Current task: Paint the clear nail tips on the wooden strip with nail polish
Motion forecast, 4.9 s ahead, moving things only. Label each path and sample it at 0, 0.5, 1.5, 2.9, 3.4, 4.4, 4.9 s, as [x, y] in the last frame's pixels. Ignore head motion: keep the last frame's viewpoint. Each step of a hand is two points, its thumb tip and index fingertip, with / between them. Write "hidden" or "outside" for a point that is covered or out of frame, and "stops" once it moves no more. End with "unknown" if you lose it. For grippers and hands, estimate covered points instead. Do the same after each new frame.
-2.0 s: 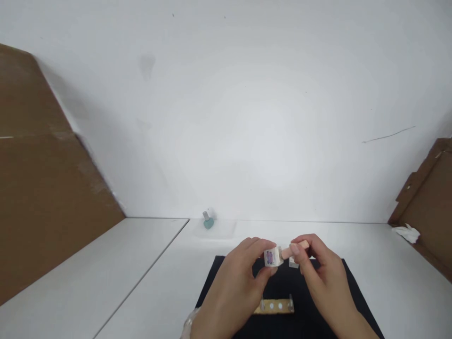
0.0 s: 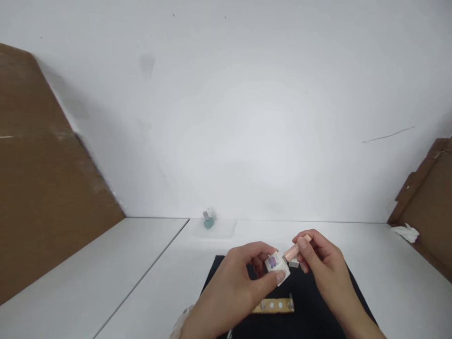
white square nail polish bottle with purple label: [278, 266] [273, 254] [267, 262] [272, 267] [273, 262] [275, 259] [270, 260]
pink nail polish brush cap: [297, 249] [319, 233] [310, 284] [302, 258] [303, 254] [300, 250] [304, 244]
left hand: [280, 271]/[283, 264] [273, 262]/[275, 251] [253, 271]/[262, 247] [271, 274]/[277, 250] [274, 268]/[281, 247] [276, 265]/[284, 248] [271, 263]/[270, 235]
right hand: [298, 235]/[294, 248] [323, 221]/[314, 230] [319, 290]/[305, 278] [306, 248]/[297, 253] [307, 250]/[297, 250] [302, 240]/[295, 249] [307, 231]/[299, 246]

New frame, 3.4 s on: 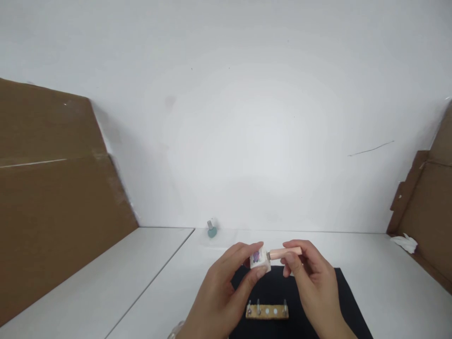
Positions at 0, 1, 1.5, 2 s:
white square nail polish bottle with purple label: [259, 259] [262, 259] [260, 260] [243, 262]
pink nail polish brush cap: [285, 252] [284, 251] [288, 246] [304, 239]
left hand: [260, 264]/[267, 247] [263, 263]/[271, 249] [260, 263]/[261, 239] [244, 269]/[241, 263]
right hand: [286, 248]/[281, 251] [285, 241]/[281, 250] [289, 233]/[285, 248] [308, 226]/[300, 236]

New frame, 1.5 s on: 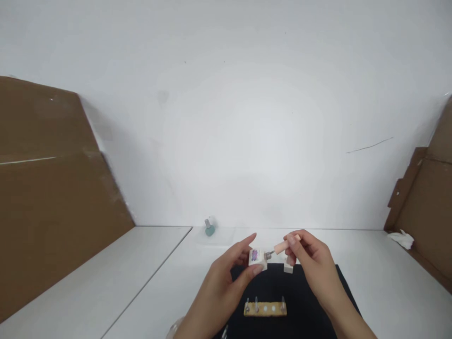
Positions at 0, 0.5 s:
white square nail polish bottle with purple label: [258, 259] [241, 260]
pink nail polish brush cap: [286, 244] [302, 237]
left hand: [258, 262]/[259, 237] [242, 267]/[239, 261]
right hand: [287, 232]/[283, 246] [306, 224]/[298, 234]

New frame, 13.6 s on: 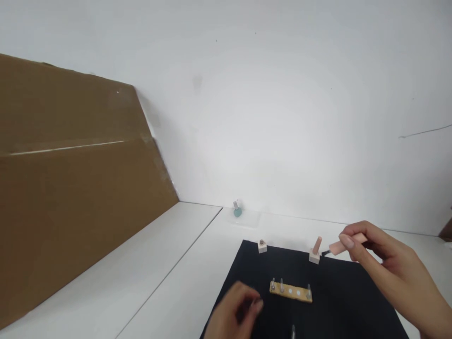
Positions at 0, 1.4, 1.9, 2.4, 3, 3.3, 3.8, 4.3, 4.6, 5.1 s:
white square nail polish bottle with purple label: [262, 247] [274, 247] [274, 248] [276, 253] [275, 254] [276, 252] [275, 251] [278, 253] stops
pink nail polish brush cap: [346, 243] [300, 253] [297, 252] [300, 250] [297, 248] [297, 247] [296, 247] [297, 249] [297, 248] [296, 252]
right hand: [340, 235]/[340, 246] [298, 258]/[293, 254] [297, 255]/[291, 252] [296, 244]/[294, 252] [296, 241]/[293, 249] [297, 241]/[292, 248] [297, 242]/[292, 247] [295, 245]/[291, 251] [295, 240]/[294, 253] [294, 246]/[292, 257]

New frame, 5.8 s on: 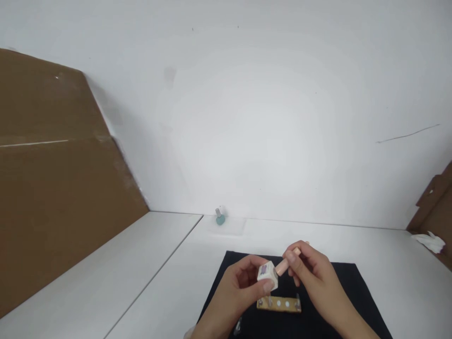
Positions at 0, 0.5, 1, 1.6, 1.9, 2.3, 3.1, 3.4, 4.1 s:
white square nail polish bottle with purple label: [268, 275] [268, 273] [269, 275] [269, 273] [269, 273] [270, 271] [247, 271] stops
pink nail polish brush cap: [287, 262] [287, 262] [288, 261] [290, 259] [288, 259] [301, 248] [321, 247] [330, 246] [341, 243]
left hand: [277, 279]/[271, 270] [277, 284]/[270, 271] [277, 283]/[272, 272] [271, 280]/[273, 266] [271, 280]/[274, 265] [271, 277]/[271, 264] [250, 268]/[245, 267] [235, 291]/[232, 287] outside
right hand: [285, 250]/[283, 267] [284, 254]/[282, 268] [283, 253]/[282, 266] [285, 248]/[285, 266] [285, 251]/[284, 267] [296, 238]/[295, 256] [325, 230]/[314, 244] [333, 229]/[322, 245] [345, 227]/[333, 242]

